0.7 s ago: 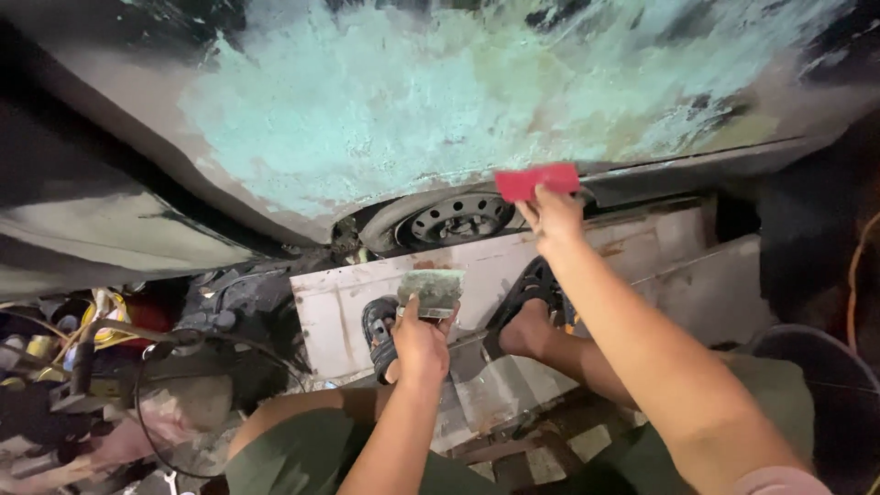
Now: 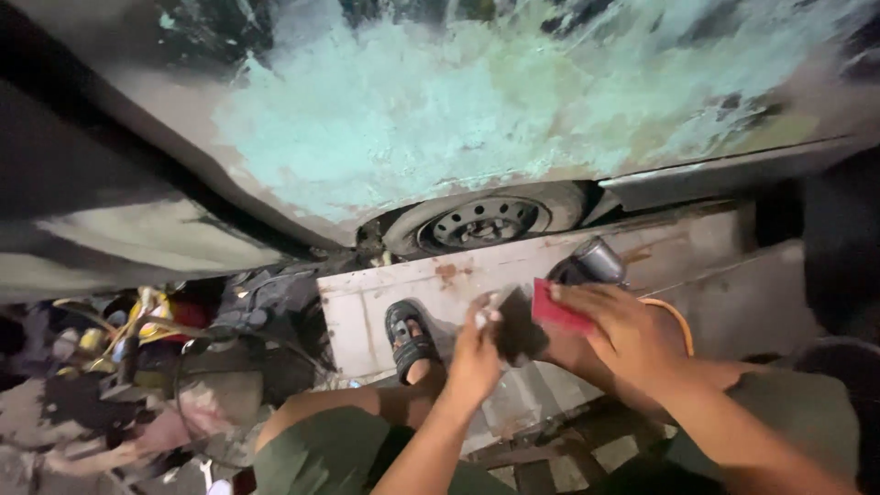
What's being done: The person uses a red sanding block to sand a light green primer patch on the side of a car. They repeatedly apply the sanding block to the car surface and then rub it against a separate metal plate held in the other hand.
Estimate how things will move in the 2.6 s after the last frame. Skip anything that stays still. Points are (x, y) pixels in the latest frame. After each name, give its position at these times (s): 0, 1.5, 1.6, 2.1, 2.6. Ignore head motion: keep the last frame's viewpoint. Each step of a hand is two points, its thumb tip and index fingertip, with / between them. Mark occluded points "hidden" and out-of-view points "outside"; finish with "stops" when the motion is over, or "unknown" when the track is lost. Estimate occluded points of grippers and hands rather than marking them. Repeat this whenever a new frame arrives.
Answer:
red sanding block: (561, 309) (565, 335) (565, 329) (549, 313) (595, 268)
left hand: (496, 310)/(495, 288) (502, 325)/(487, 309) (486, 318)/(477, 301) (505, 325)/(509, 295) (493, 308)/(491, 318)
right hand: (578, 309)/(562, 296) (590, 339)/(564, 321) (594, 336)/(559, 322) (553, 312)/(554, 309) (603, 285)/(594, 271)

